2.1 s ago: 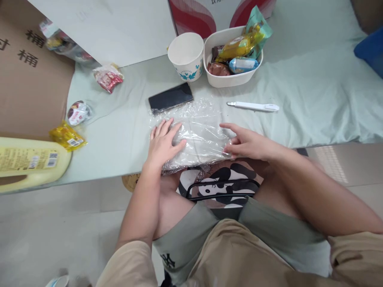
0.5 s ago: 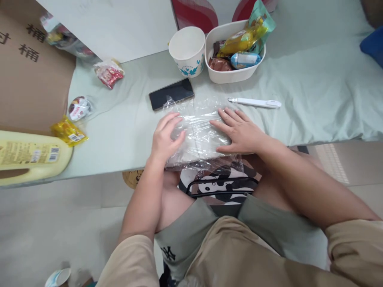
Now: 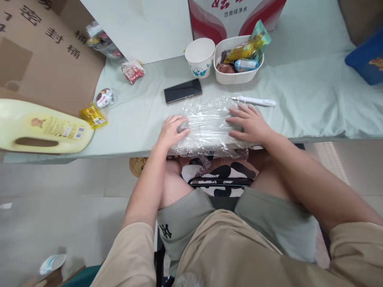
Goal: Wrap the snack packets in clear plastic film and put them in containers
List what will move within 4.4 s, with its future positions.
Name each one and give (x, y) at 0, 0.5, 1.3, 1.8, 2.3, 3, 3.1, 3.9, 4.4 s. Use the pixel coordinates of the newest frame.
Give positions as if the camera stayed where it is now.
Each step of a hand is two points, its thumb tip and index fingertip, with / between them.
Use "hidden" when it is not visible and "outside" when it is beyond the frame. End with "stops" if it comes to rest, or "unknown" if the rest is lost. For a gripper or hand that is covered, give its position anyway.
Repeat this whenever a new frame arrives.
clear plastic film sheet: (207, 129) (212, 141) (202, 137) (207, 111) (207, 113) (208, 112) (208, 114) (203, 117) (201, 119)
left hand: (188, 130)/(189, 124) (177, 117)/(177, 121) (193, 103)/(196, 108) (203, 104)/(201, 103) (195, 100)/(189, 95) (196, 102)/(194, 105) (199, 108)/(195, 107) (193, 106)/(194, 112) (198, 111)/(191, 103)
right hand: (229, 129)/(225, 122) (250, 130)/(249, 132) (212, 133)/(207, 121) (210, 110)/(213, 117) (218, 107)/(217, 115) (218, 106)/(218, 114) (218, 106)/(218, 114) (223, 110)/(215, 118) (221, 118)/(211, 121)

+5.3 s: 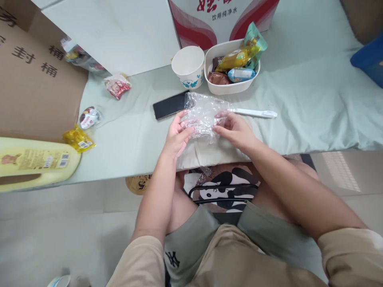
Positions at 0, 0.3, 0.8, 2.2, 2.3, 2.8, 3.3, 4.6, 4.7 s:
clear plastic film sheet: (205, 116) (207, 118) (198, 111) (206, 132) (205, 130) (207, 126) (218, 117) (187, 70) (185, 67)
left hand: (197, 126)/(190, 113) (200, 125)/(194, 120) (191, 118)/(187, 120) (199, 126)/(197, 125) (195, 122)/(193, 120) (196, 128)/(192, 125) (219, 124)/(206, 109) unknown
right hand: (211, 127)/(213, 118) (218, 122)/(215, 115) (219, 126)/(215, 126) (211, 126)/(215, 121) (213, 127)/(212, 126) (216, 123)/(216, 112) (215, 125)/(212, 120) (198, 116)/(198, 122) (197, 117)/(197, 122)

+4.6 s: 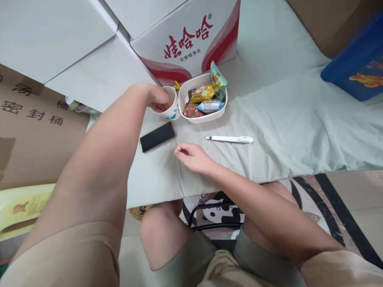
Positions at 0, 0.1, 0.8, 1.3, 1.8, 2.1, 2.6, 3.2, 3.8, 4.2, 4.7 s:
clear plastic film sheet: hidden hidden (113, 124) (100, 133) (143, 151) (181, 143) (171, 141) (165, 144) (164, 144) (183, 152) (181, 157)
red and white snack packet: hidden hidden (116, 126) (99, 137) (123, 137) (140, 138) (177, 139) (169, 140) (168, 140) (187, 149) (191, 152)
yellow snack packet: hidden hidden hidden (100, 132) (142, 153) (181, 145) (159, 148) (156, 152) (158, 154) (178, 160) (185, 164)
white utility knife: (229, 139) (229, 139) (229, 139) (229, 139) (229, 139) (229, 139) (229, 139) (223, 145) (214, 145) (221, 145) (221, 145)
right hand: (175, 154)/(177, 159) (175, 154)/(176, 158) (173, 177)/(176, 181) (174, 178)/(177, 181) (169, 175)/(168, 154) (180, 159)/(180, 136) (179, 171)/(166, 160) (216, 148)/(215, 145) (207, 147)/(206, 145) (206, 154)/(195, 138) (200, 162)/(192, 154)

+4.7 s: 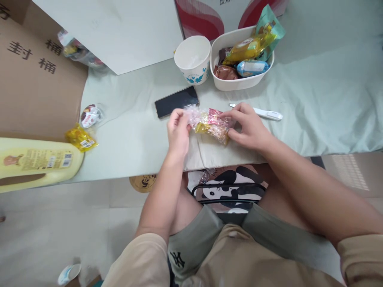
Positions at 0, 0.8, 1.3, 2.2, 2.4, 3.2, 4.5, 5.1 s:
clear plastic film sheet: (205, 122) (206, 108) (207, 121) (209, 131) (207, 143) (202, 138) stops
red and white snack packet: (217, 119) (205, 104) (208, 114) (212, 119) (209, 120) (212, 124) (223, 58) (218, 56)
yellow snack packet: (211, 130) (205, 114) (205, 126) (208, 131) (207, 134) (210, 136) (243, 13) (224, 45)
left hand: (190, 111)/(188, 118) (172, 114)/(167, 110) (188, 121)/(187, 122) (183, 143)/(187, 144) (185, 158)/(189, 161) (182, 124)/(181, 132) (173, 119)/(169, 125) (173, 118)/(170, 125)
right hand: (228, 130)/(219, 120) (260, 102)/(250, 103) (229, 124)/(226, 125) (226, 139)/(219, 140) (226, 133)/(218, 126) (217, 145)/(216, 122) (231, 34)/(234, 31) (231, 40)/(246, 26)

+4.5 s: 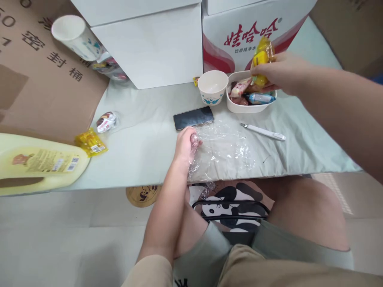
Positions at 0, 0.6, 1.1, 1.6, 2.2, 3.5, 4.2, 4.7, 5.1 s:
clear plastic film sheet: (221, 150) (222, 151) (216, 153) (214, 160) (226, 159) (222, 158) (220, 158) (220, 155) (223, 156)
yellow snack packet: (262, 62) (242, 79) (243, 80) stops
left hand: (196, 130)/(193, 135) (196, 130)/(194, 135) (195, 130)/(191, 136) (191, 133)/(187, 138) (209, 148)/(212, 149) (190, 140)/(190, 136) (191, 131)/(189, 130) (196, 131)/(193, 122) (189, 126)/(185, 122)
right hand: (250, 73)/(251, 71) (247, 76)/(257, 68) (248, 83)/(240, 79) (236, 172)/(219, 156) (235, 179)/(226, 159) (234, 167)/(229, 152) (233, 167)/(228, 152) (235, 165)/(229, 147) (263, 158)/(250, 145)

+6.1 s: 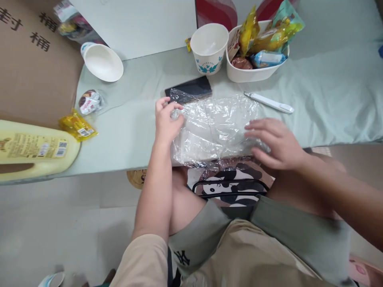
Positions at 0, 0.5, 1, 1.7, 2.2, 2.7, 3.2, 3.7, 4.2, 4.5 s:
clear plastic film sheet: (217, 130) (215, 130) (216, 115) (212, 116) (214, 117) (219, 111) (220, 116) (218, 119) (214, 125) (230, 139)
left hand: (181, 116)/(180, 109) (175, 112)/(177, 116) (206, 141)/(202, 129) (176, 108)/(171, 115) (178, 103)/(173, 110) (179, 100)/(174, 109) (184, 110)/(179, 116) (179, 113)/(177, 121) (174, 121)/(174, 116) (191, 119)/(189, 110)
right hand: (250, 149)/(238, 135) (252, 138)/(251, 138) (247, 109)/(252, 107) (246, 113)/(249, 113) (246, 111)/(249, 107) (256, 100)/(260, 103) (255, 110)/(259, 103) (256, 110)/(257, 102) (247, 133)/(234, 112) (251, 119)/(246, 108)

